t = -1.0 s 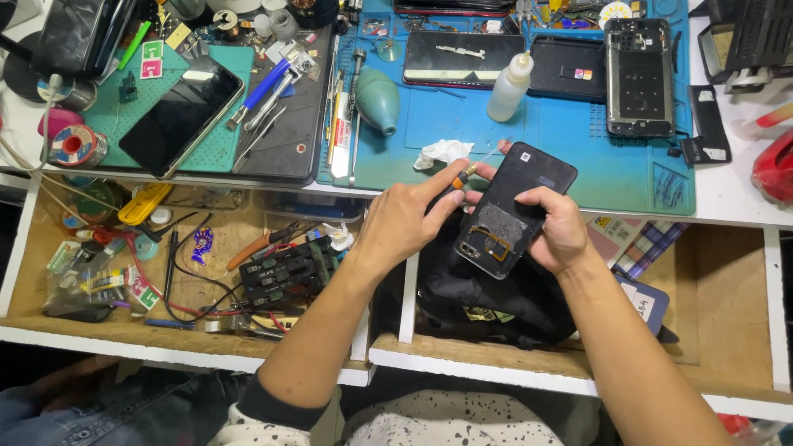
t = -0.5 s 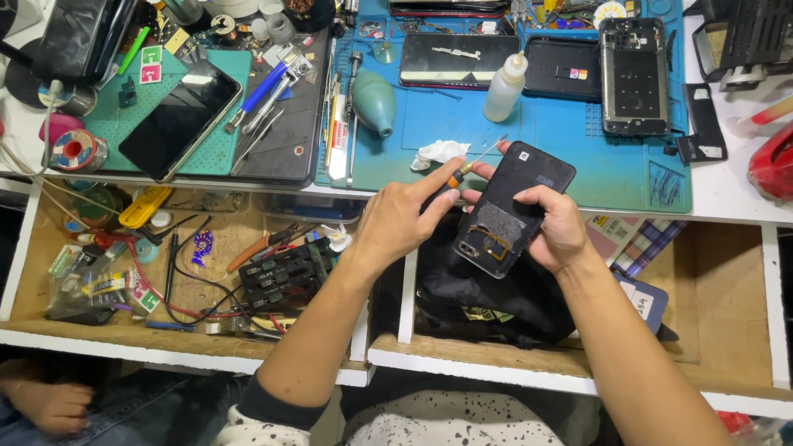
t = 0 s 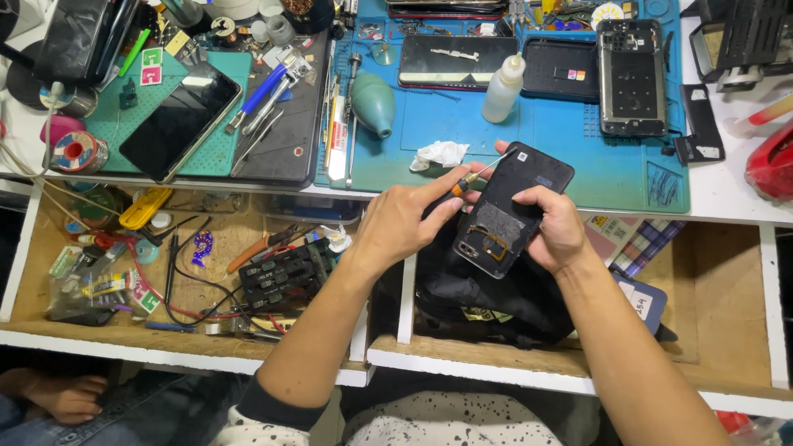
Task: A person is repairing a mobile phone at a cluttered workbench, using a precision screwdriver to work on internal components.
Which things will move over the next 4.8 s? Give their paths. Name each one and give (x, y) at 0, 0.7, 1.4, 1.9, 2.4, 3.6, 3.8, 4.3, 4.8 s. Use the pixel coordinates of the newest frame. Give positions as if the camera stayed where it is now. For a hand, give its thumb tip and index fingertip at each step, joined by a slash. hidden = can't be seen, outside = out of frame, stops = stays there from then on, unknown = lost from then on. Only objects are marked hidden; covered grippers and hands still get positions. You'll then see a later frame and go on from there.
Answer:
right hand: (516, 200)/(496, 141) (514, 203)/(494, 145) (515, 204)/(490, 150) (541, 189)/(510, 139) (525, 186)/(507, 136) stops

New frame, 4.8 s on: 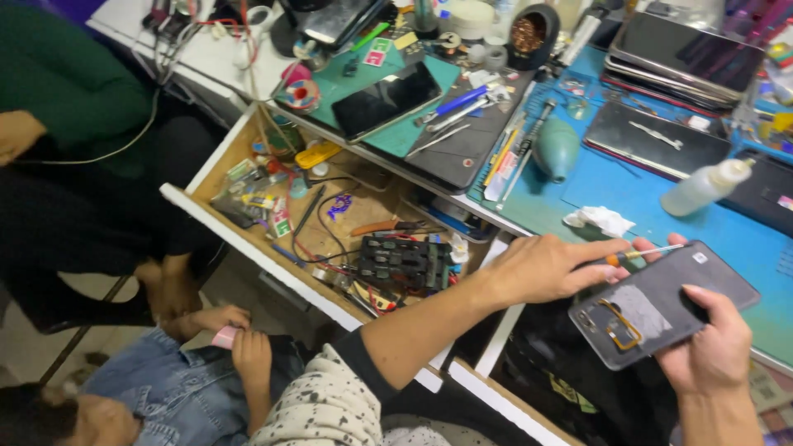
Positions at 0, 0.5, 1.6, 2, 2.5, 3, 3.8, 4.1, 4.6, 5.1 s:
black phone back cover: (663, 305) (658, 299) (653, 302) (681, 323) (689, 345) (682, 350) stops
orange and black precision screwdriver: (618, 258) (621, 253) (630, 254) (624, 258) (612, 256) (618, 261) (621, 274) (624, 270) (620, 273) (618, 256)
left hand: (614, 272)/(632, 242) (615, 270)/(633, 236) (621, 269)/(640, 242) (617, 274)/(644, 242) (595, 270)/(628, 245) (597, 273)/(635, 253) (604, 282)/(642, 265) (606, 280)/(641, 259) (602, 281)/(638, 260) (601, 270)/(637, 243)
right hand: (687, 284)/(669, 238) (687, 282)/(671, 239) (684, 288)/(666, 232) (708, 303)/(677, 239) (699, 319)/(648, 260) (683, 322)/(635, 270) (673, 322)/(628, 273) (676, 322)/(635, 268) (679, 324)/(634, 263) (681, 324)/(642, 260)

